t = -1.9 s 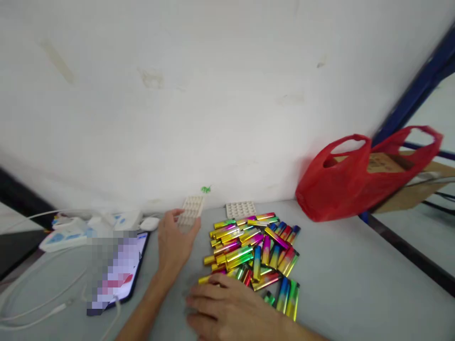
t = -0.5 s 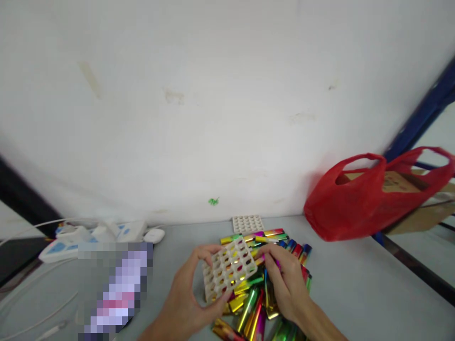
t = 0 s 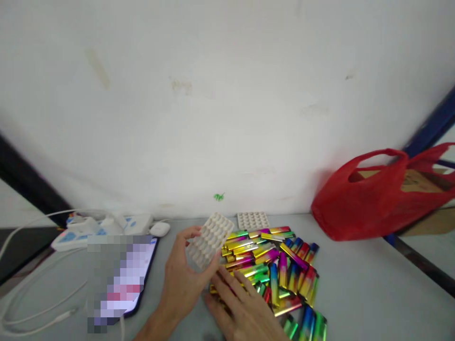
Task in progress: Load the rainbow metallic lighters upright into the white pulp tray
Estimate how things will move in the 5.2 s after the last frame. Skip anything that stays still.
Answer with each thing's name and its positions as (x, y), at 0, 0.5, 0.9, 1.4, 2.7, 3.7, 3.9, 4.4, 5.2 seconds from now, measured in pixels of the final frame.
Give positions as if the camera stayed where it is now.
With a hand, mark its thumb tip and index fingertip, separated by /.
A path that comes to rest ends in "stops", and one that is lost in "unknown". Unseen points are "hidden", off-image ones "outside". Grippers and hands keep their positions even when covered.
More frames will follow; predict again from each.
white pulp tray: (210, 240) (201, 236) (203, 237) (227, 274) (223, 319) (223, 319) (224, 319) outside (221, 317)
red and gold metallic lighter: hidden hidden hidden hidden (277, 329) (277, 328) (277, 327) (273, 327) (261, 254)
pile of rainbow metallic lighters: (274, 270) (274, 274) (277, 272) (285, 267) (287, 275) stops
left hand: (213, 247)/(201, 234) (207, 242)/(192, 231) (208, 242)/(194, 231) (220, 293)/(218, 269) (218, 247)/(214, 246) (211, 231)/(206, 232) (219, 319)/(221, 297) outside/(220, 286) (219, 324)/(237, 274)
right hand: (211, 324)/(204, 292) (203, 305)/(203, 276) (223, 307)/(218, 276) (239, 300)/(229, 278) unknown

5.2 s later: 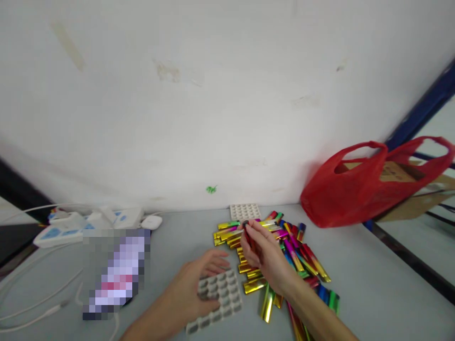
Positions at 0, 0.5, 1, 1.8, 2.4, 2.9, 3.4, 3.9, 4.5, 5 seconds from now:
white pulp tray: (215, 301) (224, 295) (229, 297) (230, 303) (229, 304) (229, 304) (231, 302) (230, 301) (230, 303) (227, 305)
red and gold metallic lighter: (252, 242) (258, 243) (259, 248) (267, 259) hidden hidden hidden (244, 237) (244, 249) (249, 247)
left hand: (213, 308)/(230, 262) (212, 310)/(231, 267) (229, 273)/(227, 265) (229, 266)/(226, 273) (226, 266)/(225, 273) (227, 266)/(225, 274) (224, 265)/(225, 272) (222, 267)/(226, 271) (220, 274)/(225, 275) (223, 272)/(228, 276)
right hand: (246, 226)/(244, 233) (257, 223)/(247, 243) (259, 226)/(251, 254) (262, 238)/(265, 274) outside/(283, 306) (295, 327)/(283, 297) (258, 237)/(252, 249) (247, 222)/(237, 237) (246, 229)/(243, 262) (249, 225)/(249, 258)

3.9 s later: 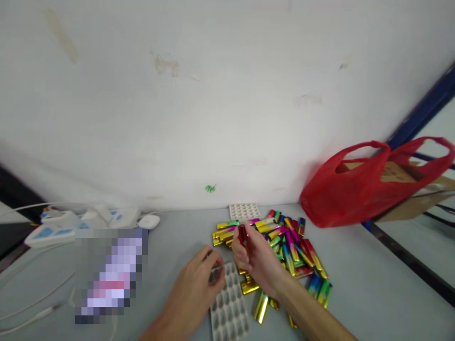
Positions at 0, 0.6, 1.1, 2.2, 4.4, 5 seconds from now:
red and gold metallic lighter: (244, 238) (243, 250) (249, 247) (238, 264) (245, 253) (231, 257)
left hand: (220, 268)/(225, 272) (218, 274)/(224, 276) (221, 272)/(227, 276) (219, 254)/(218, 266) (225, 287)/(218, 269) (224, 294)/(218, 273)
right hand: (247, 222)/(236, 238) (246, 229)/(242, 263) (249, 225)/(248, 259) (234, 246)/(239, 276) (246, 232)/(233, 247) (228, 247)/(227, 246)

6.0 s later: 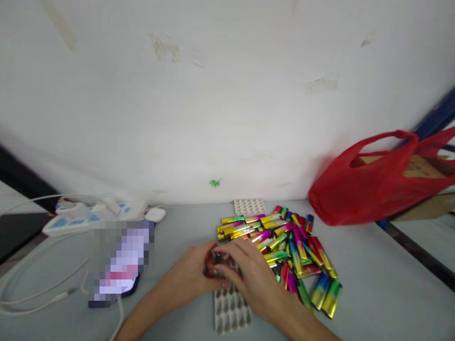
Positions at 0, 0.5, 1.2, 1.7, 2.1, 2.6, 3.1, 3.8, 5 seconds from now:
silver and gold metallic lighter: hidden hidden (236, 233) (243, 233) (255, 225) (257, 241) (256, 242) (258, 240) (253, 243)
left hand: (227, 283)/(229, 264) (227, 284)/(222, 264) (226, 271)/(220, 263) (229, 271)/(220, 264) (223, 276)/(221, 265) stops
right hand: (218, 268)/(213, 257) (242, 244)/(230, 228) (242, 239)/(233, 228) (247, 227)/(242, 229) (249, 221)/(244, 230) (256, 217)/(242, 235) (254, 217)/(244, 243) (257, 217)/(249, 239) (252, 221)/(252, 254)

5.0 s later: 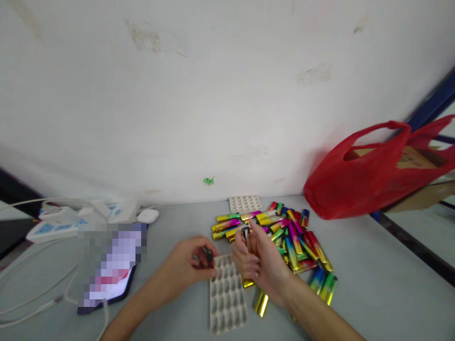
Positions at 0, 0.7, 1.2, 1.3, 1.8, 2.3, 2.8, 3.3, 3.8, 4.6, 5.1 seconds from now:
silver and gold metallic lighter: (247, 241) (242, 249) (239, 251) (239, 251) (240, 250) (240, 250) (233, 253) (223, 253) (219, 258) stops
right hand: (246, 219)/(247, 252) (237, 233)/(246, 264) (235, 237)/(244, 266) (235, 236)/(244, 268) (236, 236)/(245, 266) (234, 238)/(244, 265) (232, 234)/(223, 247) (219, 254)/(214, 250) (214, 264)/(210, 255) (241, 237)/(231, 231) (246, 240)/(234, 231)

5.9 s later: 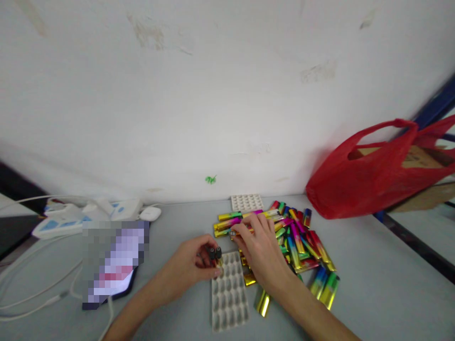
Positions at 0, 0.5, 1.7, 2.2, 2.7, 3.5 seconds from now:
silver and gold metallic lighter: (238, 234) (243, 224) (256, 234) (255, 231) (253, 234) (248, 239)
left hand: (223, 274)/(218, 257) (220, 277)/(220, 239) (222, 273)/(220, 235) (219, 272)/(220, 236) (224, 270)/(221, 251) (223, 272)/(223, 255)
right hand: (236, 235)/(232, 230) (243, 220)/(254, 224) (254, 215)/(241, 229) (257, 211)/(246, 230) (254, 213)/(255, 248) (247, 220)/(253, 253)

